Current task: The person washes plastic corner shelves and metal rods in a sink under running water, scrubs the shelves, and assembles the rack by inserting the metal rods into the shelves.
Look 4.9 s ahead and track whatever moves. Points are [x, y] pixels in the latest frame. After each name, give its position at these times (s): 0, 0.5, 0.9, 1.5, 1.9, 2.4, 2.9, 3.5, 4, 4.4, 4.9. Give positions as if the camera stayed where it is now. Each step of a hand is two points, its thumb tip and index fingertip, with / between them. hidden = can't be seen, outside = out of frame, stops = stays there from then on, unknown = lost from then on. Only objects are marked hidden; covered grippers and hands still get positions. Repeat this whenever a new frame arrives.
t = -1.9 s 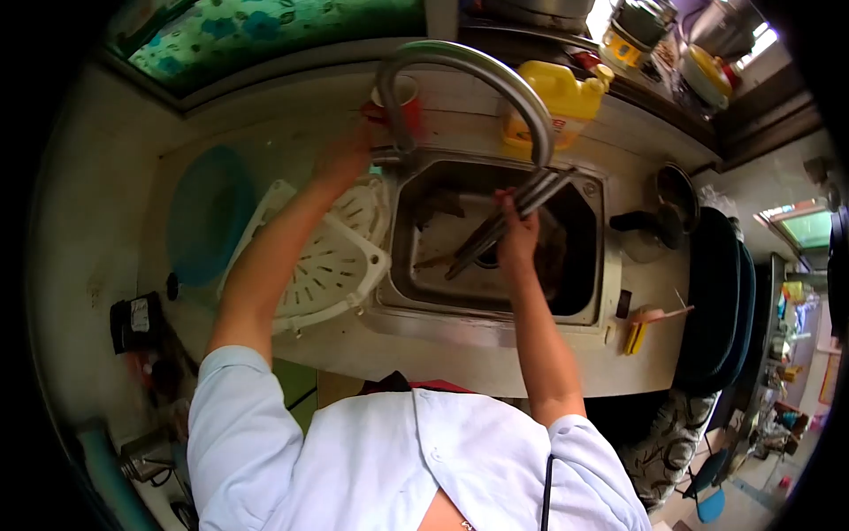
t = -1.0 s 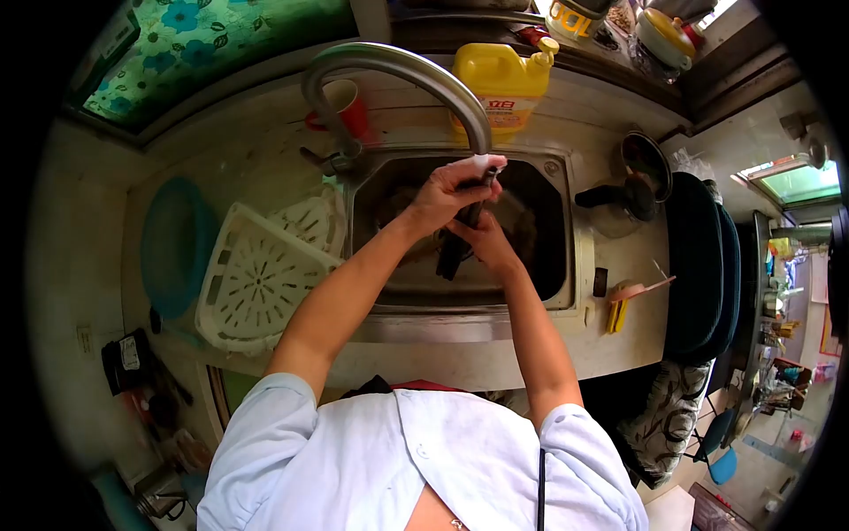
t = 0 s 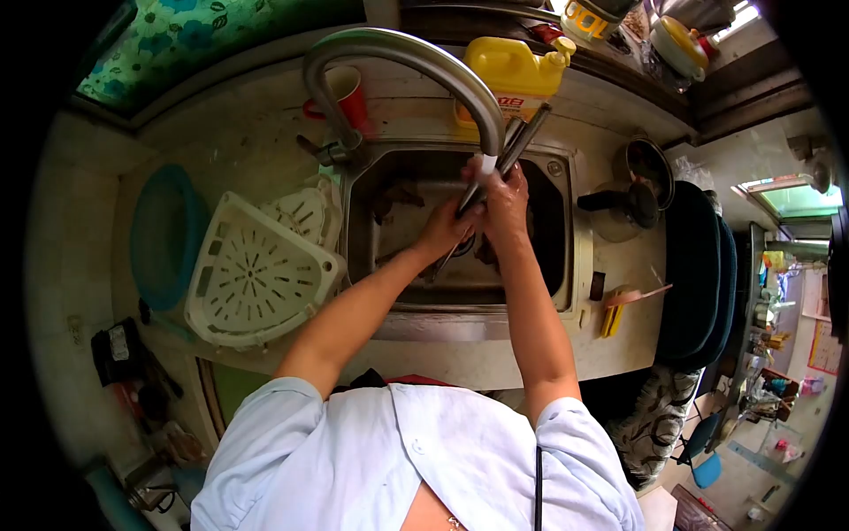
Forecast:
white plastic corner shelf with hooks: [255, 273] [255, 273] [255, 273] [255, 273] [255, 273] [255, 273] [255, 273] [255, 273] [259, 284] [372, 287] [445, 291]
metal rod: [494, 179] [515, 163] [491, 194] [484, 194] [492, 192] [509, 232] [450, 241] [375, 242] [336, 244] [511, 376] [527, 407]
metal rod: hidden hidden hidden hidden hidden hidden hidden [175, 290] [128, 335] [257, 345] [228, 344]
metal rod: hidden hidden hidden hidden hidden hidden hidden [173, 293] [125, 345] [254, 348] [220, 341]
faucet lever handle: [312, 147] [312, 147] [312, 147] [312, 147] [312, 147] [332, 141] [329, 149] stops
left hand: [478, 204]/[479, 204] [499, 217]/[494, 200] [473, 202]/[477, 213] [421, 200]/[424, 201] [410, 201]/[410, 191] [326, 125]/[309, 115] [437, 297]/[429, 247] [197, 285]/[217, 278] [143, 341]/[152, 336] [240, 350]/[239, 342] [216, 353]/[215, 344]
right hand: [487, 162]/[490, 153] [499, 145]/[501, 151] [498, 151]/[489, 150] [463, 181]/[461, 175] [481, 172]/[481, 166] [488, 224]/[486, 216] [415, 244]/[412, 229] [317, 240]/[324, 210] [333, 273]/[346, 264] [487, 340]/[490, 329] [521, 377]/[520, 370]

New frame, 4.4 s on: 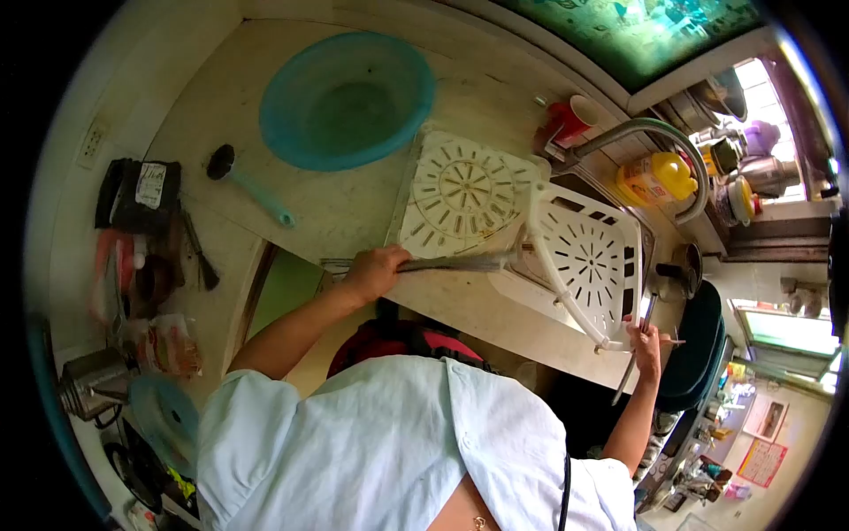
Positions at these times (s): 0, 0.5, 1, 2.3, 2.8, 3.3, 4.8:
white plastic corner shelf with hooks: [586, 263] [608, 287] [615, 285] [590, 264] [588, 249] stops
white plastic corner shelf: [464, 194] [464, 194] [452, 234] [473, 239] [466, 237] [463, 234] [452, 240]
metal rod: [635, 352] [618, 385] [618, 386] [617, 295] [617, 243] [457, 157] [364, 142]
metal rod: [431, 264] [449, 247] [348, 170] [411, 165] [373, 172] [371, 175] [358, 188]
metal rod: [424, 265] [436, 239] [331, 173] [407, 167] [364, 163] [360, 171] [354, 193]
left hand: [402, 261]/[402, 252] [410, 249]/[421, 239] [353, 193]/[351, 196] [397, 185]/[395, 171] [360, 211]/[355, 207] [369, 213]/[367, 208] [381, 201]/[371, 201]
right hand: [630, 325]/[628, 320] [622, 361]/[619, 358] [625, 366]/[622, 359] [612, 302]/[614, 316] [673, 244]/[646, 243] [448, 165]/[443, 162] [324, 117]/[353, 138]

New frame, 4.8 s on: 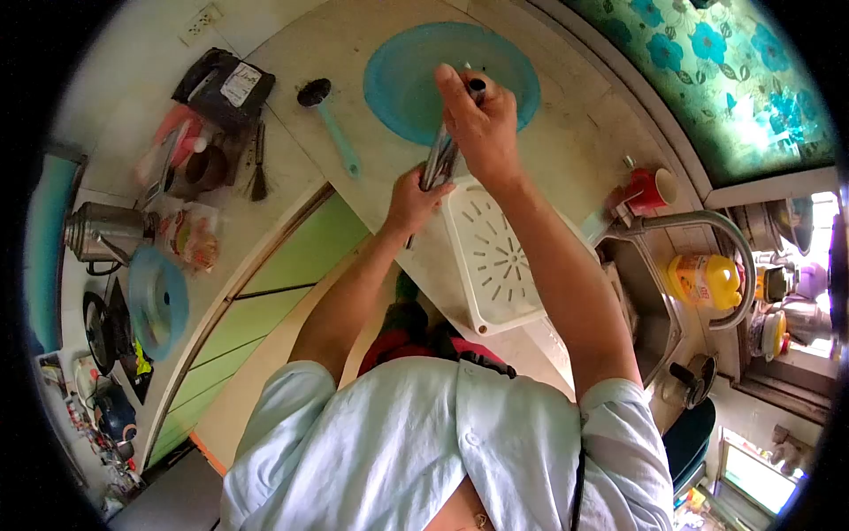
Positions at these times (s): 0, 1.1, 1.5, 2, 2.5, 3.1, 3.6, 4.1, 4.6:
white plastic corner shelf: [497, 259] [493, 267] [501, 254] [501, 254] [501, 254] [490, 242] [485, 238] stops
metal rod: [435, 170] [437, 159] [401, 171] [549, 247] [678, 303] [652, 276] [649, 281] [643, 255] [648, 258]
metal rod: [430, 173] [433, 163] [386, 158] [553, 244] [586, 239] [601, 275] [586, 279] [572, 270] [571, 270]
left hand: [451, 190]/[442, 187] [458, 177]/[451, 167] [404, 196]/[412, 177] [558, 275]/[558, 274] [587, 253]/[577, 262] [598, 290]/[601, 282] [587, 302]/[593, 283] [578, 288]/[584, 268] [573, 287]/[583, 266]
right hand: [438, 85]/[456, 116] [440, 103]/[454, 116] [511, 166]/[533, 138] [625, 246]/[628, 234] [656, 309]/[657, 313] [627, 292]/[634, 292] [669, 278]/[666, 280] [667, 243]/[658, 267] [661, 247]/[658, 272]

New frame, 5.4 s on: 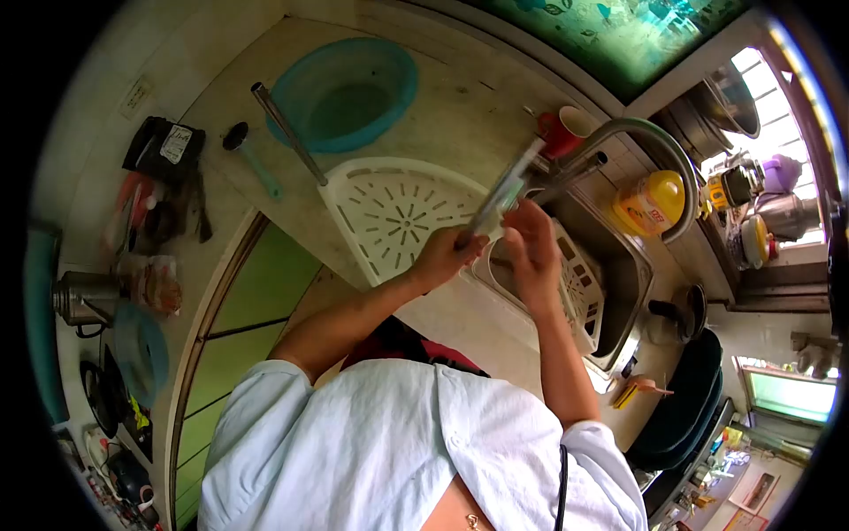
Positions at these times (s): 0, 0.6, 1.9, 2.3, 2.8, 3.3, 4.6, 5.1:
white plastic corner shelf: [402, 220] [402, 220] [417, 205] [415, 204] [408, 211] [410, 215] [412, 202] [424, 196]
metal rod: [499, 194] [571, 254] [359, 238] [356, 247] [370, 261] [370, 256] [436, 237] [461, 235]
left hand: [480, 233]/[475, 245] [402, 247]/[406, 244] [390, 296]/[381, 272] [395, 295]/[392, 279] [392, 291]/[385, 275] [406, 276]/[399, 260] [458, 258]/[461, 235] [472, 257]/[474, 242]
right hand: [518, 236]/[531, 214] [615, 226]/[598, 231] [345, 259]/[346, 257] [348, 278]/[345, 269] [341, 274]/[367, 280] [342, 266]/[370, 273] [422, 231]/[418, 229] [437, 226]/[449, 248]

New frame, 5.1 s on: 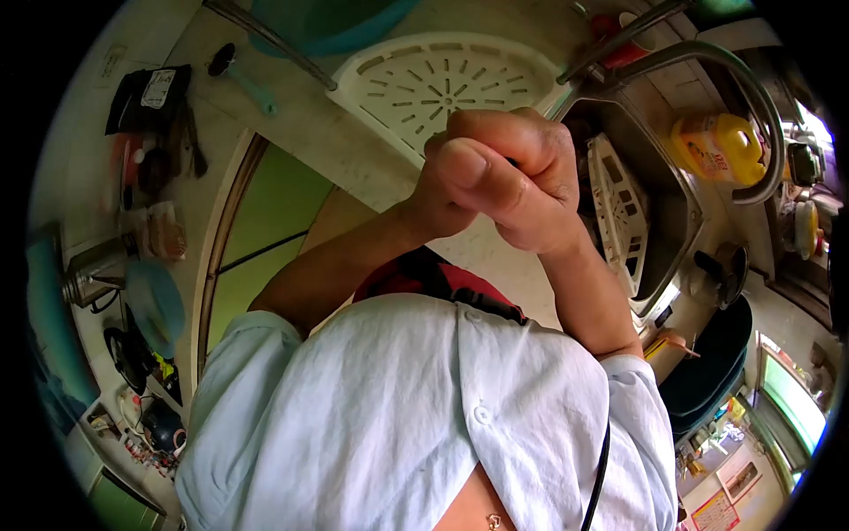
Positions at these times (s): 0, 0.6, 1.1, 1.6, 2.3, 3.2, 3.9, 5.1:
white plastic corner shelf with hooks: [617, 215] [617, 215] [639, 207] [655, 272] [668, 324] [664, 302] [678, 307] [652, 327]
metal rod: [497, 162] [462, 171] [469, 187] stops
left hand: [510, 182]/[514, 162] [495, 193]/[493, 164] [418, 191]/[416, 173] [501, 262]/[507, 252] [597, 264]/[605, 246] [598, 244]/[599, 233] [571, 233]/[572, 218] [601, 225]/[606, 209]
right hand: [455, 148]/[478, 181] [508, 216]/[484, 135] [643, 258]/[648, 244] [668, 334]/[665, 329] [659, 383]/[660, 369] [667, 359]/[692, 353] [688, 358]/[710, 349] [684, 368]/[685, 341]

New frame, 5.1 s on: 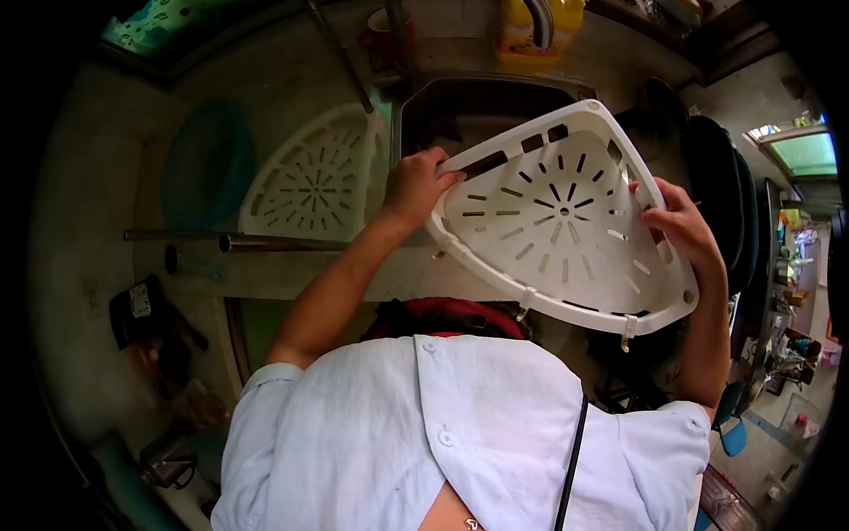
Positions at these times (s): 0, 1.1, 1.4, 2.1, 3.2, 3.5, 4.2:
white plastic corner shelf with hooks: [564, 216] [558, 184] [551, 188] [552, 186] [558, 190] [542, 199] [450, 143]
left hand: [455, 179]/[450, 164] [445, 164]/[432, 136] [447, 140]/[422, 127] [452, 147]/[433, 123] [441, 137]/[432, 120] [451, 171]/[439, 160] [404, 194]/[398, 176]
right hand: [644, 221]/[629, 197] [644, 200]/[634, 167] [632, 218]/[633, 183] [631, 223]/[638, 182] [637, 220]/[639, 186] [619, 198]/[614, 171] [564, 167]/[566, 168]

